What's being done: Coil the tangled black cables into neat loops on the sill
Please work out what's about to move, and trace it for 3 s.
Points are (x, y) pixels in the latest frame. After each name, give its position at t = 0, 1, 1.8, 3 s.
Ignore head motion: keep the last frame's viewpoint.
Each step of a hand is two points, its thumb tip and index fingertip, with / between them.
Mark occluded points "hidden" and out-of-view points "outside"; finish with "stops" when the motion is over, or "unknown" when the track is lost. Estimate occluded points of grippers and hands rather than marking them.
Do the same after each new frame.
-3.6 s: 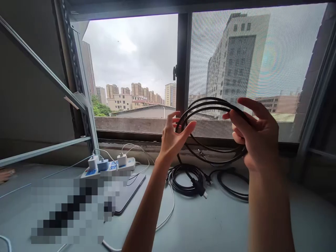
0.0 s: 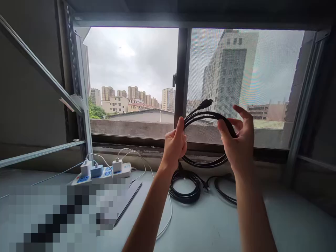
black cable: (207, 137) (198, 147) stops
left hand: (183, 118)/(176, 143) (181, 123)/(172, 144) (183, 122)/(177, 141) (192, 121)/(168, 144)

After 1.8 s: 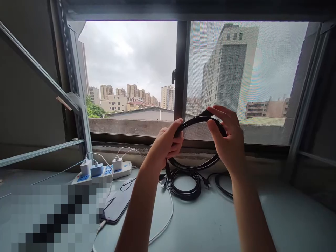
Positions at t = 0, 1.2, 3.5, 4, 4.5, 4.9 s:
black cable: (195, 142) (198, 143) (157, 138) (160, 138) (173, 150) (182, 158)
left hand: (183, 119)/(177, 139) (191, 117)/(168, 141) (148, 118)/(130, 139) (149, 118)/(130, 140) (174, 129)/(156, 142) (180, 140)/(171, 147)
right hand: (207, 121)/(206, 110) (207, 119)/(208, 137) unknown

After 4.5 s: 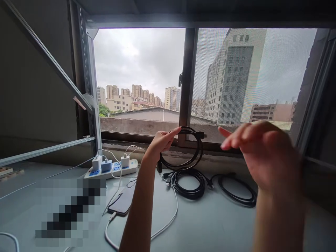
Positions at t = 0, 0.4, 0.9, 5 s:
black cable: (181, 148) (188, 157) (189, 171) (195, 175)
left hand: (182, 129)/(166, 141) (186, 140)/(178, 146) (183, 165)/(181, 166) (170, 125)/(170, 126)
right hand: (244, 135)/(220, 135) (194, 144)/(190, 138) (194, 161)/(195, 160) unknown

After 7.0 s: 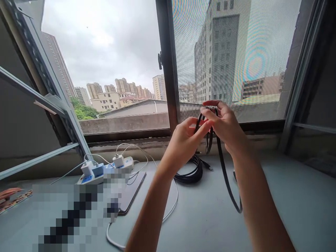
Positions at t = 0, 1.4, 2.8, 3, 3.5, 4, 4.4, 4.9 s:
black cable: (213, 137) (196, 125) (209, 143) (206, 140) (226, 150) (224, 157) (209, 137) (207, 141)
left hand: (213, 121)/(206, 132) (125, 108)/(127, 113) (174, 108)/(170, 107) (189, 129)/(184, 108) (197, 122)/(200, 117) (196, 118)/(190, 141) (180, 112)/(169, 136) (187, 124)/(169, 137)
right hand: (202, 110)/(201, 105) (210, 101)/(224, 70) (194, 125)/(195, 122) (197, 119)/(199, 118) (203, 127)/(208, 130) (205, 130)/(205, 125) (196, 129)/(198, 118) (210, 119)/(214, 110)

